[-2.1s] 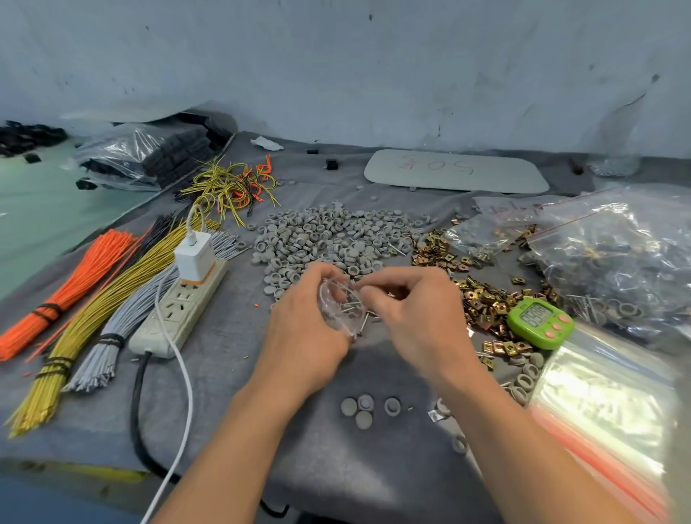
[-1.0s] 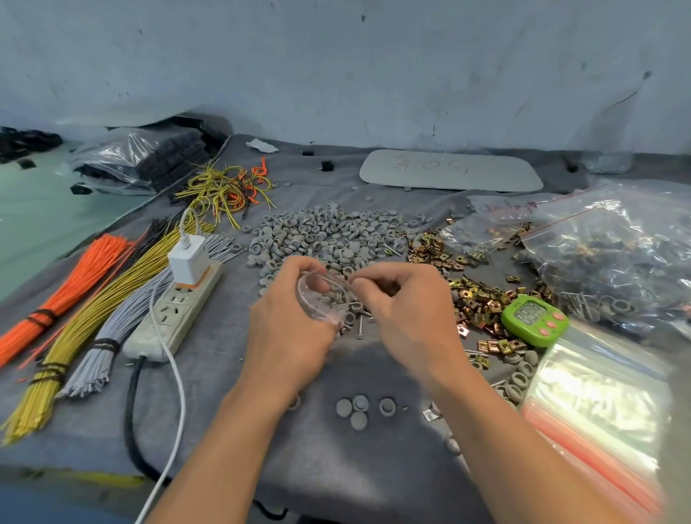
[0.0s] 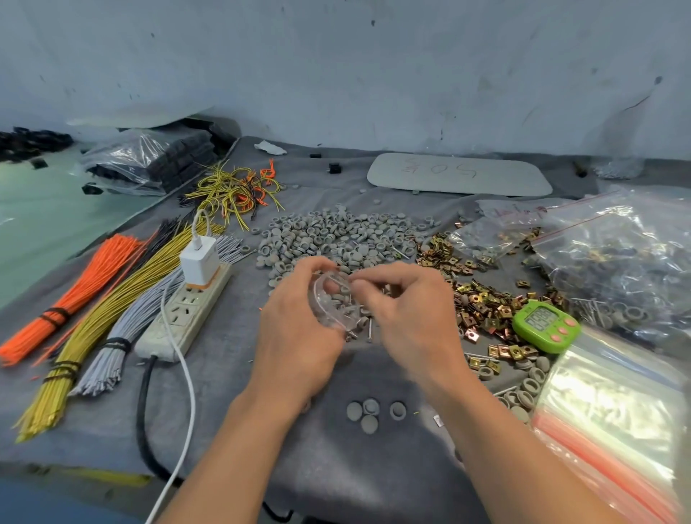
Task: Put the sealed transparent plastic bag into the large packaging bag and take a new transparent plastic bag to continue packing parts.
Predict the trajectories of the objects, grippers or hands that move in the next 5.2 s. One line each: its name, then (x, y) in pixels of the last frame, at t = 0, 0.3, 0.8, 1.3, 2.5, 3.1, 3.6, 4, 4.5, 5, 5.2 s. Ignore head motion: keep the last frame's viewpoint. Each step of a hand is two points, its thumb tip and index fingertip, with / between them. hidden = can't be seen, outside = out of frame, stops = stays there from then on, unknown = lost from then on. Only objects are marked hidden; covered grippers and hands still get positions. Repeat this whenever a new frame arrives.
small clear zip bag: (334, 300) (304, 283) (337, 304) (315, 290) (357, 350) (365, 347) (364, 340) (369, 324) (370, 323) (393, 313) (381, 316)
left hand: (345, 316)/(337, 269) (320, 291)/(297, 251) (335, 324)/(334, 266) (331, 311)/(315, 252) (332, 321)/(328, 261) (342, 354)/(328, 304) (337, 351)/(350, 335) (339, 348)/(353, 324) (357, 320)/(357, 322) (409, 365)/(395, 246) (396, 344)/(394, 263)
right hand: (353, 285)/(348, 276) (368, 311)/(362, 310) (353, 284)/(350, 290) (379, 275)/(372, 285) (379, 351)/(371, 348) (411, 290)/(406, 255) (379, 331)/(368, 308) (385, 319)/(393, 276) (391, 309)/(386, 313) (392, 290)/(385, 302) (421, 297)/(411, 296)

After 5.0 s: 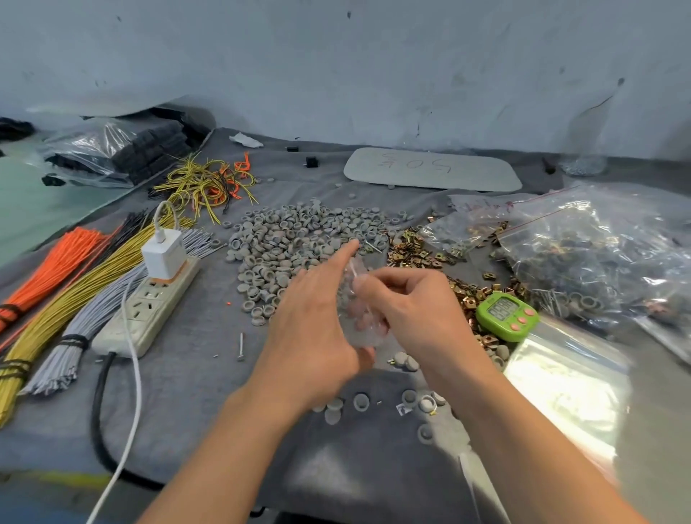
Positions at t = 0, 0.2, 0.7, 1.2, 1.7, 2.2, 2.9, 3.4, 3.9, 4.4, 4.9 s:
small clear zip bag: (356, 305) (346, 308) (325, 314) (328, 311) (335, 313) (310, 298) (340, 307) (299, 272) (304, 295) (326, 299) (243, 280)
left hand: (373, 355)/(359, 238) (361, 336)/(359, 255) (313, 336)/(338, 278) (335, 335)/(331, 277) (342, 338)/(347, 290) (325, 316)/(317, 271) (361, 335)/(347, 275) (339, 296)/(310, 250) (321, 319)/(306, 264) (352, 318)/(333, 267) (276, 290)/(238, 242)
right hand: (355, 282)/(348, 293) (385, 289)/(375, 288) (359, 312)/(377, 321) (383, 317)/(383, 315) (345, 312)/(338, 316) (386, 300)/(362, 292) (364, 281)/(363, 270) (381, 302)/(369, 306) (367, 293)/(370, 304) (340, 275)/(334, 285) (331, 323)/(315, 313)

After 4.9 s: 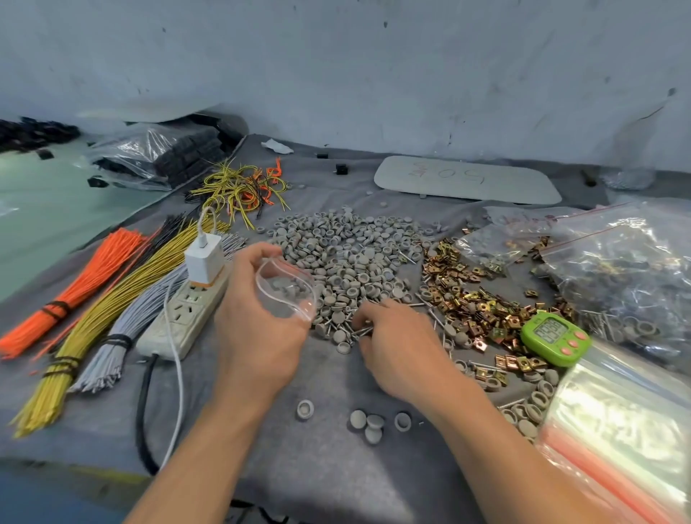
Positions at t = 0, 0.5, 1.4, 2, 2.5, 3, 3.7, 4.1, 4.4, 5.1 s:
small clear zip bag: (286, 290) (335, 311) (323, 295) (350, 313) (305, 287) (331, 296) (319, 296) (329, 302) (345, 313) (300, 268)
left hand: (316, 300)/(284, 251) (345, 340)/(342, 278) (347, 317)/(328, 265) (366, 334)/(364, 283) (333, 300)/(310, 250) (349, 319)/(336, 261) (337, 323)/(325, 265) (348, 325)/(336, 266) (367, 329)/(362, 276) (344, 263)/(296, 216)
right hand: (367, 335)/(350, 324) (398, 288)/(397, 300) (410, 346)/(397, 343) (372, 303)/(353, 295) (375, 333)/(363, 336) (374, 328)/(369, 334) (384, 313)/(379, 317) (397, 282)/(391, 295) (362, 305)/(345, 296) (470, 305)/(452, 302)

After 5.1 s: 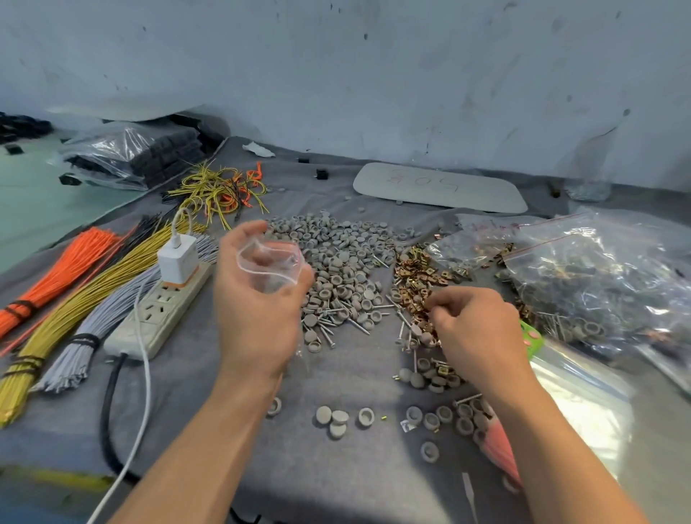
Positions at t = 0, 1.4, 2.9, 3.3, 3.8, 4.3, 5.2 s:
small clear zip bag: (270, 268) (391, 311) (382, 309) (383, 310) (386, 329) (388, 327) (395, 335)
left hand: (313, 264)/(266, 218) (386, 335)/(396, 259) (382, 338)/(386, 260) (383, 337)/(390, 261) (408, 332)/(414, 318) (405, 325)/(413, 313) (422, 340)/(429, 317)
right hand: (434, 306)/(418, 303) (465, 307)/(451, 315) (436, 332)/(420, 325) (421, 314)/(415, 311) (401, 333)/(400, 333) (404, 320)/(411, 319) (417, 332)/(409, 341)

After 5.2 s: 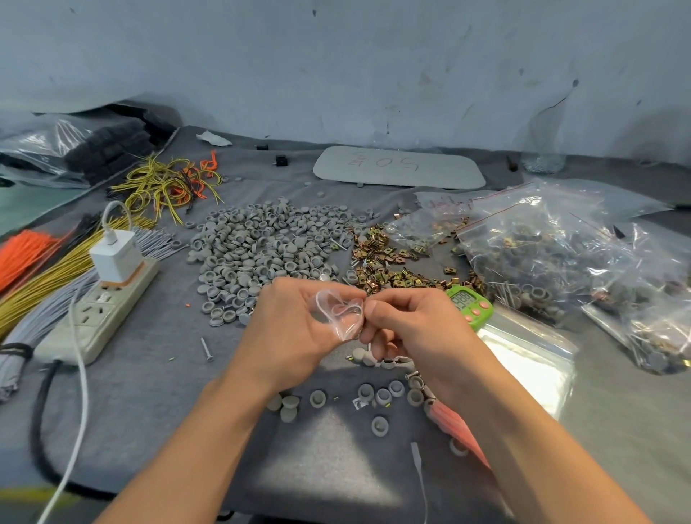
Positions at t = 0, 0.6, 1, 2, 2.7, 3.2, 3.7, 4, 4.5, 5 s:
small clear zip bag: (339, 316) (323, 307) (324, 309) (338, 305) (353, 311) (334, 330) (334, 341) stops
handful of brass clips: hidden (361, 310) (360, 306) (365, 310) (369, 316) (373, 320) (370, 320) (372, 314) (369, 315) (366, 319)
left hand: (367, 318)/(372, 295) (360, 317)/(354, 320) (364, 315)/(357, 312) (362, 310)/(365, 308) (380, 319)/(376, 288) (368, 319)/(375, 318) (361, 321)/(372, 311) (367, 316)/(374, 312) (364, 326)/(370, 316) (359, 324)/(360, 314)
right hand: (364, 311)/(356, 321) (353, 330)/(359, 325) (358, 336)/(355, 324) (371, 305)/(358, 323) (377, 313)/(370, 328) (380, 324)/(383, 336) (376, 325)/(382, 336) (376, 315)/(375, 334) (381, 315)/(376, 333) (374, 321)/(377, 315)

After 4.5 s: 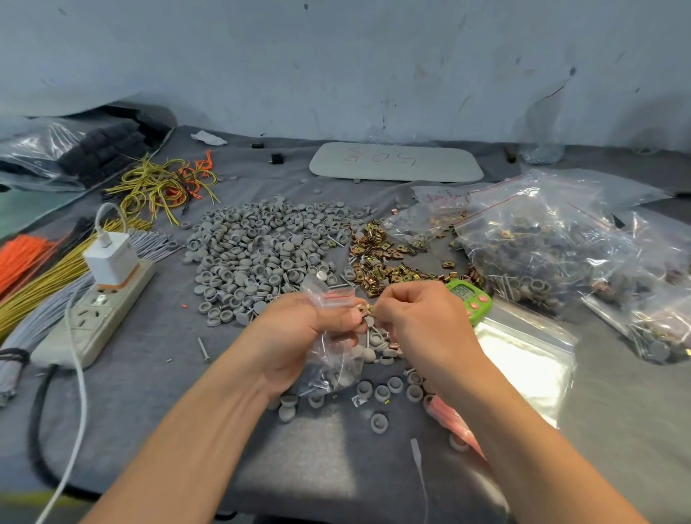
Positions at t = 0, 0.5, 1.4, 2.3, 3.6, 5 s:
small clear zip bag: (330, 341) (326, 339) (324, 330) (341, 289) (344, 308) (346, 303)
handful of brass clips: (366, 311) (363, 315) (383, 320) (399, 291) (406, 314) hidden
left hand: (361, 322)/(367, 313) (356, 321)/(356, 311) (347, 297)/(346, 285) (384, 318)/(356, 268) (361, 343)/(343, 251) (355, 344)/(345, 260)
right hand: (379, 311)/(373, 329) (371, 317)/(374, 311) (374, 291)/(352, 299) (385, 266)/(389, 273) (388, 286)/(384, 293) (339, 287)/(333, 295)

